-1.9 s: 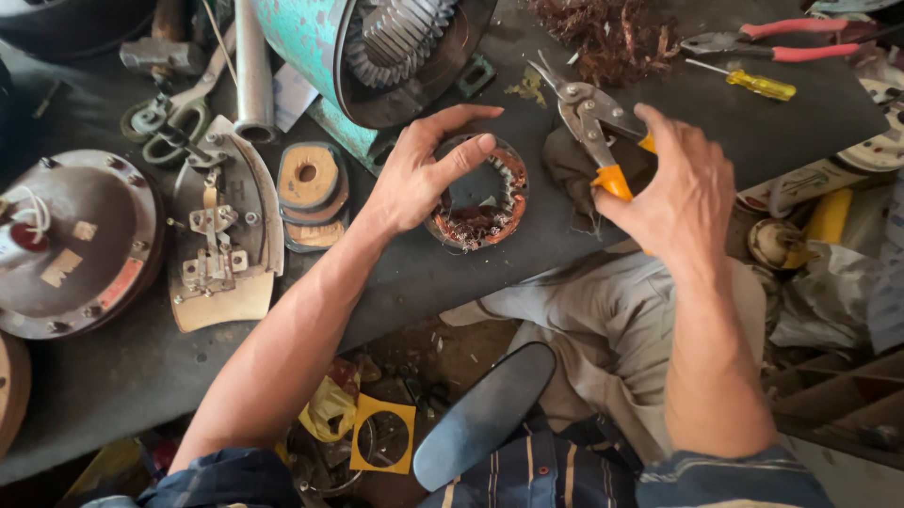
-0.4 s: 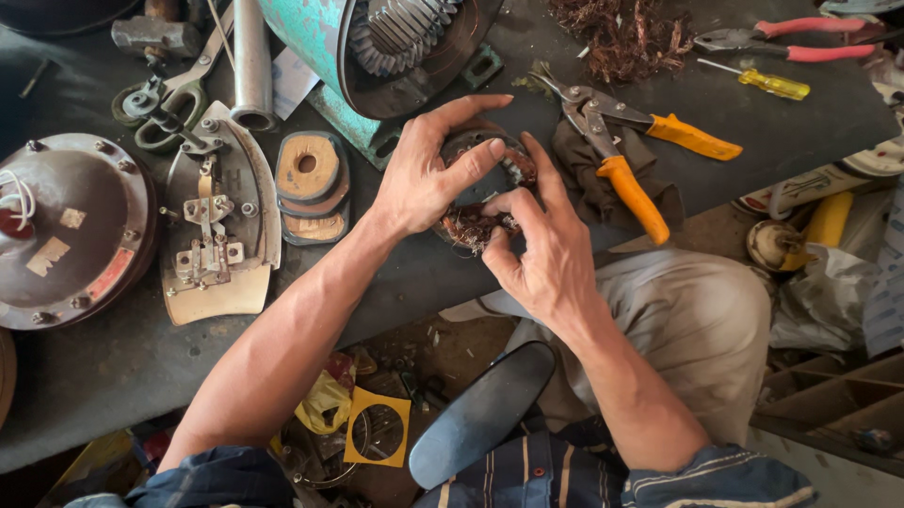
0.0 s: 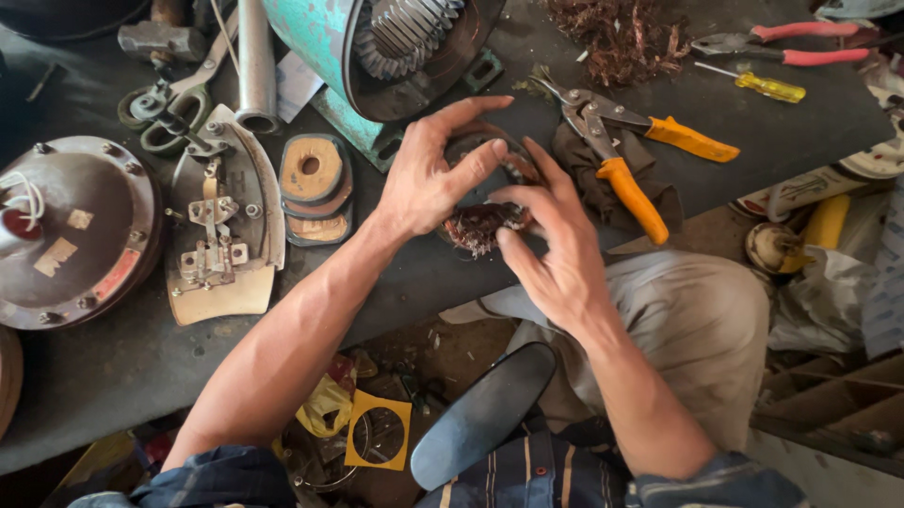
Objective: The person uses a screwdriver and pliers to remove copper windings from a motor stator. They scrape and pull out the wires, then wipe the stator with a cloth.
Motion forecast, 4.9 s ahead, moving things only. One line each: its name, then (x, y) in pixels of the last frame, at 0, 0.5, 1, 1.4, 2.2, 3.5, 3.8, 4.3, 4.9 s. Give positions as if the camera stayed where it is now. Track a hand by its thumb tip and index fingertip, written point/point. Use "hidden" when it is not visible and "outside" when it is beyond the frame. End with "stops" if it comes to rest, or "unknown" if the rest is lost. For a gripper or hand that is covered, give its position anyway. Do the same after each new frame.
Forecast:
orange-handled metal snips: (623, 144) (623, 144) (623, 144) (623, 144) (623, 144) (612, 148) (608, 159) (645, 150) (790, 107)
gray-brown cloth rag: (607, 174) (607, 174) (607, 174) (607, 174) (607, 174) (607, 174) (607, 174) (612, 189) (622, 241)
left hand: (501, 151)/(507, 98) (501, 152)/(506, 100) (490, 141)/(495, 105) (489, 139)/(493, 106) (487, 137)/(493, 114) (482, 150)/(505, 122) (493, 188)/(522, 138) (488, 164)/(511, 126) (481, 143)/(502, 122)
right hand: (506, 233)/(500, 202) (482, 326)/(497, 245) (457, 343)/(487, 241) (468, 331)/(503, 240) (603, 215)/(644, 137) (615, 212)/(633, 113) (607, 238)/(631, 124) (654, 210)/(676, 108) (773, 186)/(752, 81)

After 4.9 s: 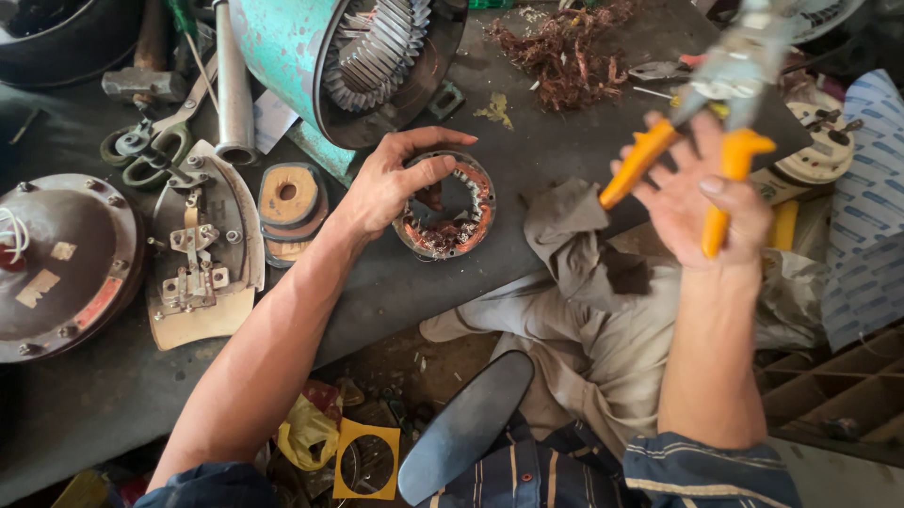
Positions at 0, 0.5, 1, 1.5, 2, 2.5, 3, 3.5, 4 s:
round motor stator with copper windings: (444, 205) (448, 207) (447, 206) (467, 227) (464, 219) (458, 216) (458, 213) (455, 208) (453, 206)
orange-handled metal snips: (713, 120) (533, 353) (532, 356) (553, 375) (526, 366) (514, 353) (515, 360) (525, 350) (529, 339)
left hand: (450, 165)/(469, 146) (459, 170)/(475, 148) (457, 169)/(469, 154) (483, 205)/(489, 164) (487, 192)/(484, 157) (488, 203)/(489, 164) (489, 196)/(481, 152) (478, 176)/(467, 138) (477, 174)/(467, 136)
right hand: (711, 189)/(686, 101) (569, 415)/(524, 351) (555, 420)/(528, 339) (573, 438)/(555, 345) (528, 419)/(505, 364) (503, 385)/(504, 353) (507, 394)/(509, 357) (513, 383)/(519, 324) (520, 360)/(522, 309)

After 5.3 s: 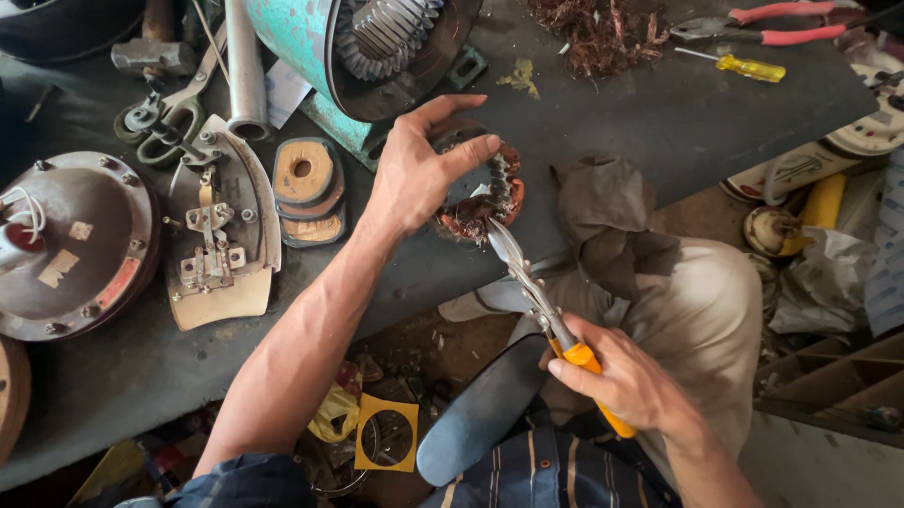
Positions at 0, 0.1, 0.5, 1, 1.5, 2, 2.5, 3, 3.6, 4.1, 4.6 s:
orange-handled metal snips: (561, 336) (561, 335) (560, 329) (546, 308) (553, 319) (549, 319) (539, 300) (561, 318) (538, 298) (547, 300) (532, 309)
left hand: (494, 146)/(478, 101) (497, 148)/(480, 101) (497, 147)/(481, 99) (485, 133)/(475, 96) (492, 140)/(476, 96) (494, 142)/(477, 96) (490, 135)/(478, 94) (489, 139)/(475, 95) (485, 133)/(471, 92) stops
right hand: (554, 367)/(552, 356) (553, 367)/(551, 356) (552, 358)/(561, 333) (534, 325)/(541, 288) (545, 349)/(548, 332) (536, 344)/(542, 301) (533, 316)/(540, 276) (551, 347)/(560, 326) (526, 316)/(536, 278) (538, 335)/(529, 305) (524, 332)/(533, 281)

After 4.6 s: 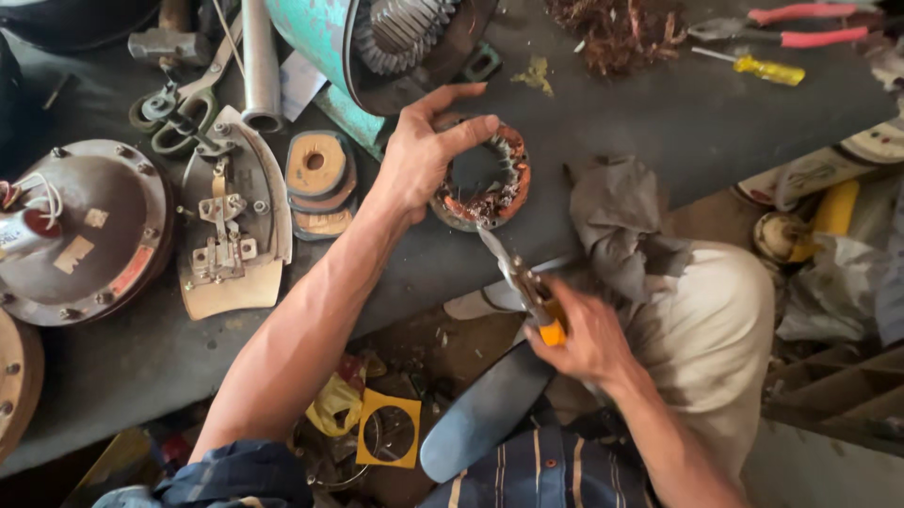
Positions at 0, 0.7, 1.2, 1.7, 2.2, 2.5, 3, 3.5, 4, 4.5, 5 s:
round motor stator with copper windings: (477, 172) (484, 180) (482, 174) (486, 176) (486, 175) (486, 182) (495, 197) stops
orange-handled metal snips: (538, 309) (559, 335) (552, 323) (546, 315) (556, 317) (629, 180) (615, 140) stops
gray-brown cloth rag: (624, 223) (624, 223) (624, 223) (624, 223) (624, 223) (660, 149) stops
left hand: (493, 128)/(485, 88) (510, 152)/(496, 88) (507, 142)/(498, 87) (510, 143)/(494, 87) (506, 141)/(497, 89) (505, 148)/(511, 86) (512, 167)/(518, 90) (512, 167)/(517, 91) (507, 167)/(512, 93) (512, 169)/(517, 89) (518, 162)/(516, 86)
right hand: (529, 332)/(540, 281) (549, 367)/(541, 341) (543, 356)/(538, 337) (531, 337)/(542, 292) (544, 336)/(561, 274) (606, 239)/(661, 146) (556, 246)/(567, 217) (497, 246)/(500, 227) (510, 238)/(515, 223) (504, 250)/(505, 228) (498, 243)/(497, 239)

